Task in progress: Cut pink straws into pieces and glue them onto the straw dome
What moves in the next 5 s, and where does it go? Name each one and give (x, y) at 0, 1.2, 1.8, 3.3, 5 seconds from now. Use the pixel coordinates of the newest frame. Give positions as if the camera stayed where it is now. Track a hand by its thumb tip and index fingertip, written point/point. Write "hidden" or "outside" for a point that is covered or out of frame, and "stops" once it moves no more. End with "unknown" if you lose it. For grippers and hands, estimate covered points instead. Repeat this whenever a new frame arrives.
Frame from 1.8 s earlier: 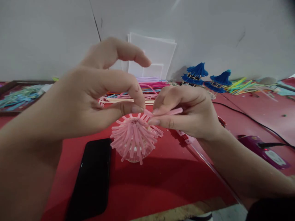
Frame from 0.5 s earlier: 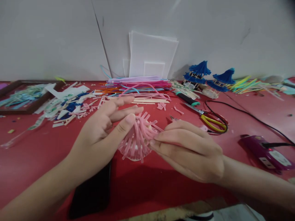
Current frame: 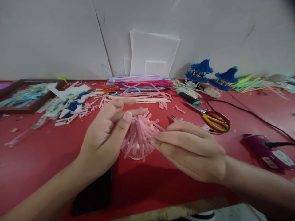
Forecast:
left hand: (132, 115)/(134, 104) (146, 126)/(147, 111) (147, 130)/(138, 112) (139, 126)/(139, 113) (91, 99)/(82, 109)
right hand: (160, 145)/(155, 146) (156, 145)/(151, 151) (155, 143)/(152, 148) (195, 121)/(185, 111) unknown

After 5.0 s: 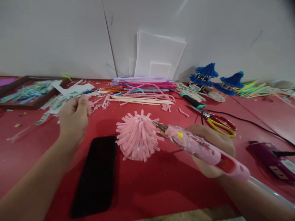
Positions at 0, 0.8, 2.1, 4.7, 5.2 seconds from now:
pink hot glue gun: hidden (190, 157) (202, 159) (200, 136) (200, 136)
left hand: (96, 97)/(86, 107) (129, 147)/(137, 116) (132, 142)/(134, 113) (135, 145)/(131, 128) (139, 161)/(125, 113)

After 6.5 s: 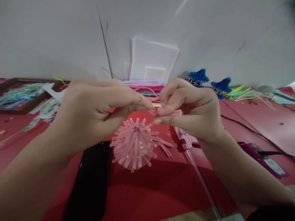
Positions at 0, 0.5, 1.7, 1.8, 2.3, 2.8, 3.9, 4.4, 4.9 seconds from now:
pink hot glue gun: (186, 139) (186, 139) (186, 139) (186, 139) (186, 139) (186, 139) hidden (202, 167) (199, 166)
pink straw dome: (134, 144) (134, 144) (136, 150) (136, 150) (136, 150) (137, 148) (139, 145) stops
short pink straw piece: (165, 113) (156, 119) (145, 145) (145, 145) (145, 145) (145, 147) hidden hidden hidden
left hand: (140, 101)/(151, 108) (133, 103)/(147, 114) (140, 128)/(133, 111) (141, 129)/(134, 111) (142, 131)/(138, 117) (143, 136)/(139, 116) (122, 113)/(126, 111) (129, 130)/(138, 117) (136, 135)/(143, 126)
right hand: (150, 122)/(164, 120) (160, 130)/(159, 125) (151, 161)/(150, 166) (151, 162)/(151, 167) (150, 161)/(151, 167) (147, 167)/(150, 167) unknown

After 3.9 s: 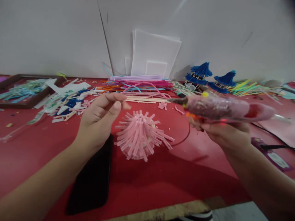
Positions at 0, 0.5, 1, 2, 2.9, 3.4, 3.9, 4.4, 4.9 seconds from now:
pink hot glue gun: hidden (201, 154) (198, 152) (201, 147) (201, 159) (197, 166) (199, 168) (190, 131) (205, 133)
left hand: (123, 103)/(127, 102) (129, 120)/(138, 108) (136, 126)/(144, 117) (136, 125)/(141, 114) (135, 124)/(140, 113) (129, 121)/(139, 113) (133, 124)/(138, 113) (132, 123)/(137, 112) (130, 121)/(137, 112)

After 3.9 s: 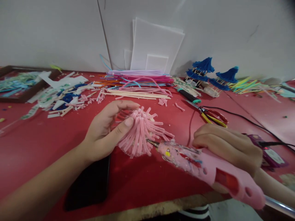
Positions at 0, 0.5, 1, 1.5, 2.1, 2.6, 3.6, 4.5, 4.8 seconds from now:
pink hot glue gun: (203, 166) (190, 127) (206, 129) stops
left hand: (132, 119)/(138, 108) (132, 119)/(137, 107) (129, 117)/(138, 107) (115, 70)/(140, 73) (160, 81)/(163, 85) (147, 92)/(153, 104) (136, 95)/(140, 104) (136, 119)/(138, 103) (141, 121)/(145, 105)
right hand: (201, 149)/(195, 151) (199, 130)/(190, 123) (165, 131)/(165, 133) (170, 129)/(167, 131) (181, 82)/(175, 86) (164, 113)/(179, 125) (178, 110)/(163, 120) (163, 145)/(167, 156) (160, 146)/(161, 154)

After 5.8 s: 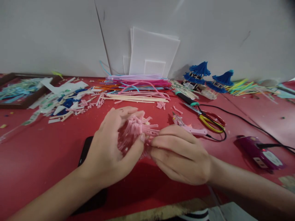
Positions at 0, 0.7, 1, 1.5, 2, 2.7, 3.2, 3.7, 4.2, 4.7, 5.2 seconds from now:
short pink straw piece: (163, 143) (163, 143) (163, 143) (163, 143) (163, 143) (163, 143) (163, 143) (160, 143) (172, 99) (188, 101) (169, 120)
left hand: (142, 137)/(143, 114) (133, 131)/(144, 113) (134, 130)/(144, 116) (134, 132)/(141, 110) (138, 137)/(141, 113) (135, 126)/(137, 111) (135, 129)/(136, 109) (140, 133)/(133, 107) (146, 109)/(149, 95) (157, 99)/(156, 97) (150, 111)/(147, 115)
right hand: (154, 150)/(151, 155) (168, 130)/(167, 129) (164, 135)/(162, 134) (148, 151)/(151, 155) (145, 156)/(144, 152) (144, 154)/(143, 152) (168, 126)/(165, 124) (165, 142)/(164, 142) (185, 103)/(187, 107) (162, 111)/(167, 102) (158, 130)/(185, 128)

